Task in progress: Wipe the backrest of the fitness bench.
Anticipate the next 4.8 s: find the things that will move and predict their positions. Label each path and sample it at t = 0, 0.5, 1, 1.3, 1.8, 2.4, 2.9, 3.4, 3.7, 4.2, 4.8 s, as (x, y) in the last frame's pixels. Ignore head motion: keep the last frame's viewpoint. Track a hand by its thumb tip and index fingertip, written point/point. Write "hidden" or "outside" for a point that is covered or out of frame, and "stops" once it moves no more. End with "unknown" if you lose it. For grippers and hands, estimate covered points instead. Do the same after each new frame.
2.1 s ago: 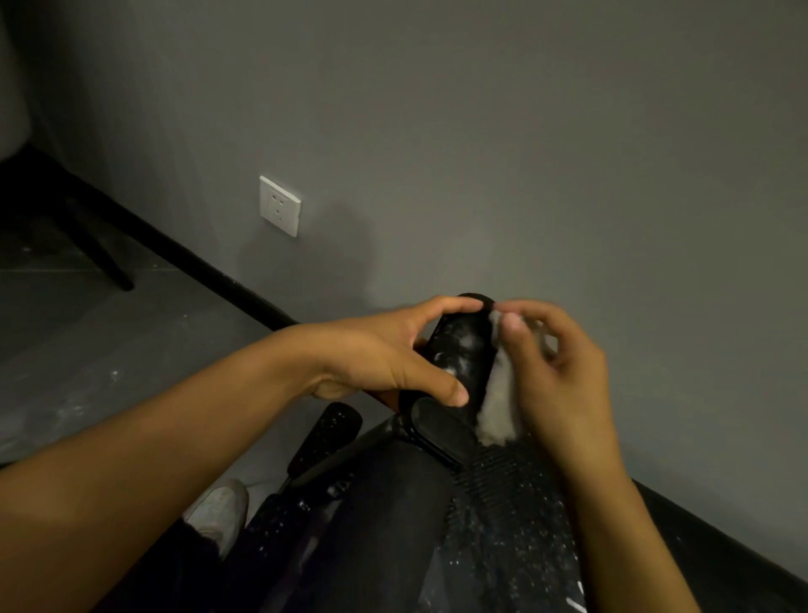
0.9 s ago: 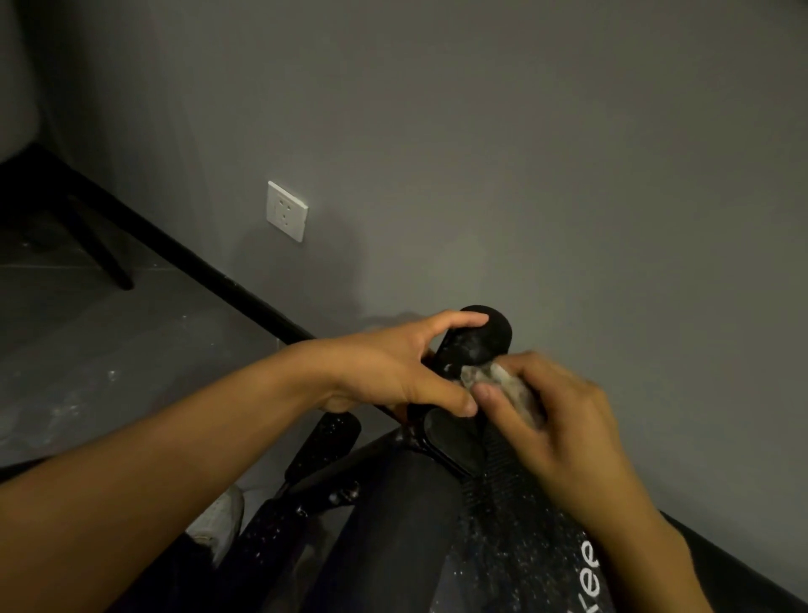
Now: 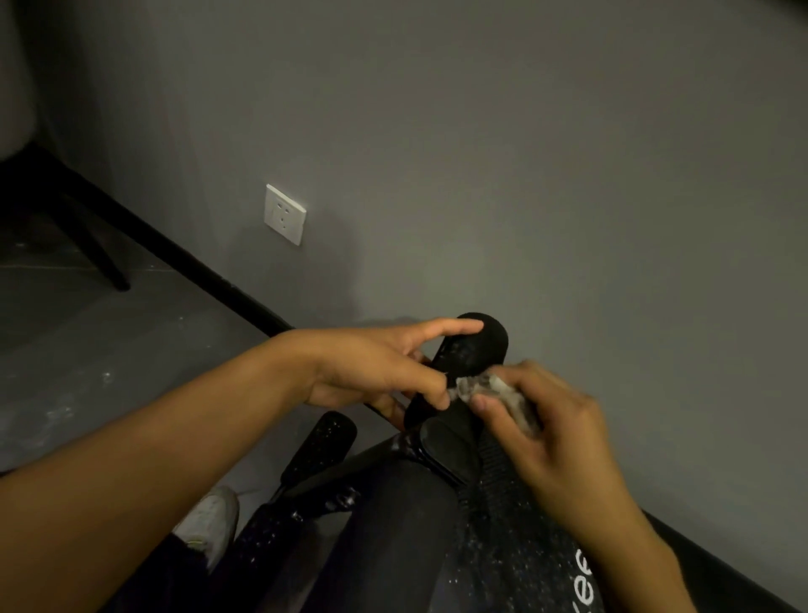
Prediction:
crumpled gray cleaning wipe: (500, 394) (503, 403) (497, 406) (491, 375) (491, 373) (502, 399) (503, 390) (499, 373) (497, 368) (496, 391) (494, 398)
left hand: (442, 403)/(484, 326) (454, 423)/(494, 327) (438, 417)/(492, 326) (440, 416)/(486, 327) (447, 424)/(491, 334) (458, 429)/(499, 334) (445, 415)/(492, 324) (470, 432)/(499, 328) (439, 416)/(487, 321) (442, 422)/(492, 326) (434, 412)/(492, 332)
right hand: (476, 398)/(472, 392) (476, 414)/(473, 405) (469, 409)/(467, 401) (468, 379)/(459, 373) (465, 385)/(458, 381) (475, 408)/(469, 402) (475, 401)/(473, 394) (474, 378)/(471, 373) (474, 374)/(465, 373) (474, 398)/(463, 400) (466, 409)/(457, 401)

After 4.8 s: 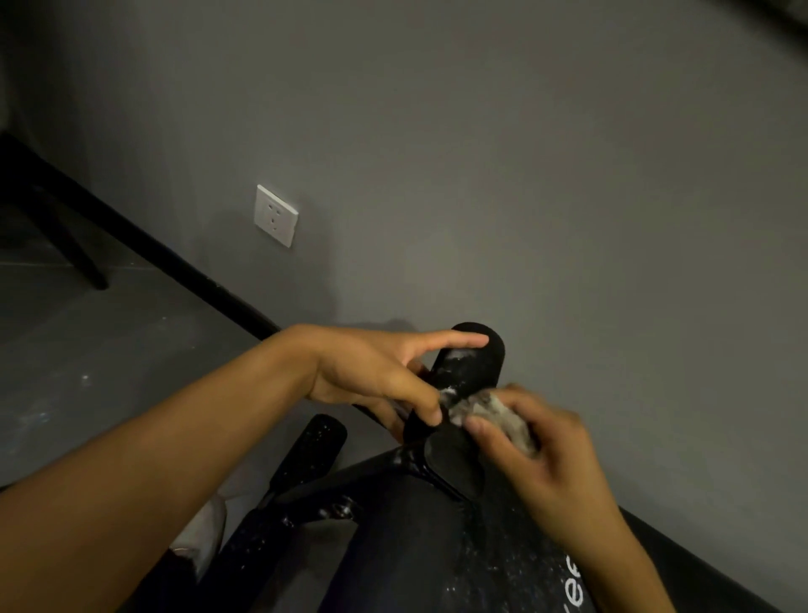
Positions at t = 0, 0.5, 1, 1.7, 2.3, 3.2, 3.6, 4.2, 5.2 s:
crumpled gray cleaning wipe: (496, 413) (491, 403) (493, 385) (494, 336) (482, 369) (493, 362) (509, 440) (498, 439) (495, 366)
left hand: (436, 426)/(492, 345) (441, 434)/(493, 348) (449, 438)/(489, 341) (450, 433)/(472, 329) (449, 431)/(471, 323) (449, 439)/(480, 327) (476, 448)/(492, 324) (445, 429)/(487, 329) (462, 437)/(490, 331)
right hand: (468, 423)/(460, 416) (462, 410)/(456, 407) (469, 389)/(464, 384) (469, 335)/(468, 338) (456, 374)/(456, 381) (473, 361)/(471, 345) (484, 454)/(478, 428) (469, 438)/(463, 427) (477, 366)/(472, 360)

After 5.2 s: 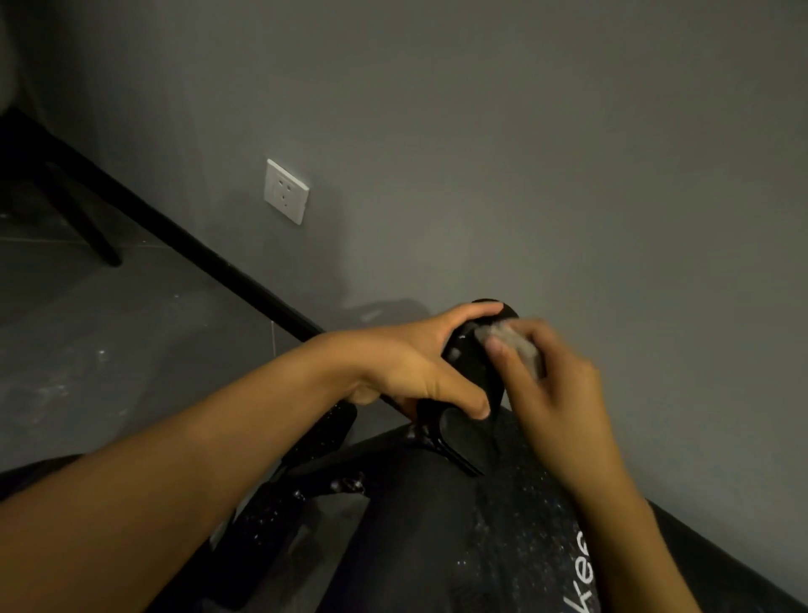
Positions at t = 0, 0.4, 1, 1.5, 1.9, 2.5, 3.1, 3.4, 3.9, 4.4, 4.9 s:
crumpled gray cleaning wipe: (513, 343) (520, 316) (509, 305) (519, 312) (503, 331) (523, 326) (522, 320) (518, 393) (516, 393) (509, 384) (513, 361)
left hand: (477, 414)/(507, 308) (479, 399)/(506, 309) (461, 408)/(504, 314) (479, 420)/(506, 303) (467, 394)/(503, 297) (502, 418)/(520, 305) (486, 416)/(510, 303) (488, 423)/(508, 308) (488, 419)/(505, 304) (487, 416)/(505, 303) (472, 393)/(500, 298)
right hand: (494, 342)/(488, 336) (501, 316)/(502, 305) (491, 301)/(495, 293) (498, 311)/(502, 304) (481, 338)/(482, 331) (502, 325)/(505, 317) (505, 316)/(502, 311) (497, 397)/(488, 385) (493, 393)/(487, 388) (489, 379)/(479, 380) (490, 356)/(484, 356)

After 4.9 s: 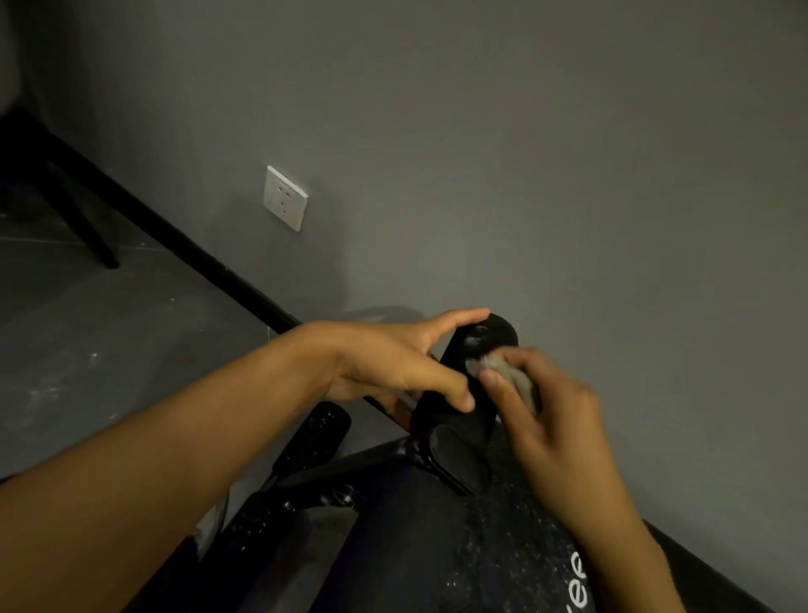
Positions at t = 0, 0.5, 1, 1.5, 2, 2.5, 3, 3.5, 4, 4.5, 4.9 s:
crumpled gray cleaning wipe: (508, 377) (518, 318) (510, 318) (510, 311) (529, 331) (497, 416) (497, 360) (410, 467) (462, 481) (475, 555) outside
left hand: (465, 409)/(496, 312) (485, 429)/(499, 312) (480, 424)/(502, 312) (461, 423)/(506, 312) (459, 417)/(502, 315) (438, 418)/(504, 325) (428, 415)/(491, 333) (420, 414)/(478, 333) (426, 381)/(469, 337) (487, 428)/(518, 360) (508, 589)/(526, 453)
right hand: (484, 372)/(478, 371) (501, 311)/(500, 310) (490, 317)/(493, 312) (494, 310)/(495, 308) (509, 326)/(509, 324) (473, 405)/(459, 401) (474, 360)/(475, 343) (384, 483)/(377, 457) (423, 488)/(415, 459) (446, 552)/(454, 508) outside

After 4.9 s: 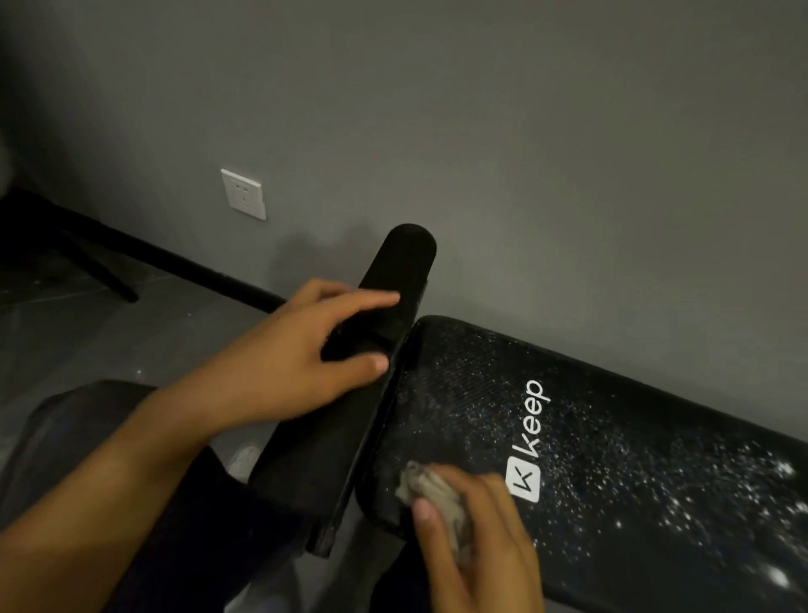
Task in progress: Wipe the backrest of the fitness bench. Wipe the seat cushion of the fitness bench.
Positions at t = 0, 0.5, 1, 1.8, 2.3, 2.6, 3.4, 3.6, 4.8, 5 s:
crumpled gray cleaning wipe: (434, 498) (396, 481) (391, 435) (399, 466) (398, 426) (396, 428) (390, 437) (397, 485) (389, 418) (405, 394)
left hand: (387, 367)/(404, 291) (354, 520)/(363, 389) (353, 520)/(371, 407) (386, 425)/(401, 337) (391, 394)/(421, 322) (404, 376)/(433, 313) (396, 375)/(431, 323) stops
right hand: (415, 509)/(416, 475) (399, 491)/(399, 477) (400, 445)/(411, 447) (398, 478)/(407, 473) (409, 452)/(418, 447) (407, 446)/(408, 429) (389, 445)/(400, 453) (397, 486)/(398, 479) (400, 431)/(405, 428) (415, 399)/(422, 393)

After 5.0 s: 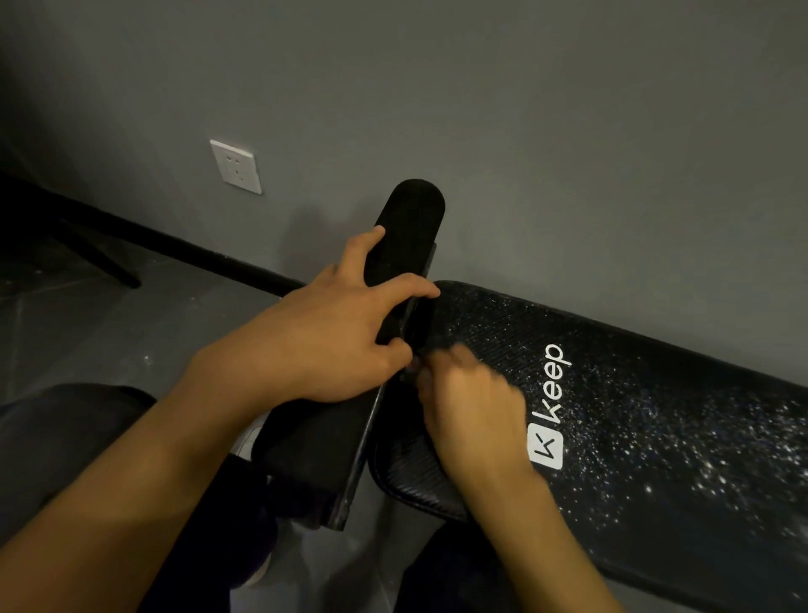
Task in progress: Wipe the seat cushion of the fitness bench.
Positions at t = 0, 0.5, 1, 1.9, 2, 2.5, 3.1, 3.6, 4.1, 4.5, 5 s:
crumpled gray cleaning wipe: (414, 367) (437, 318) (461, 286) (421, 321) (416, 326) (418, 394) (436, 377) (438, 408) (442, 444) (439, 404) (445, 410)
right hand: (425, 372)/(432, 365) (441, 312)/(450, 311) (460, 284)/(468, 281) (436, 299)/(435, 293) (421, 329)/(423, 318) (418, 402)/(434, 402) (428, 377)/(445, 379) (426, 415)/(444, 421) (424, 441)/(450, 447) (427, 408)/(444, 414) (437, 412)/(451, 420)

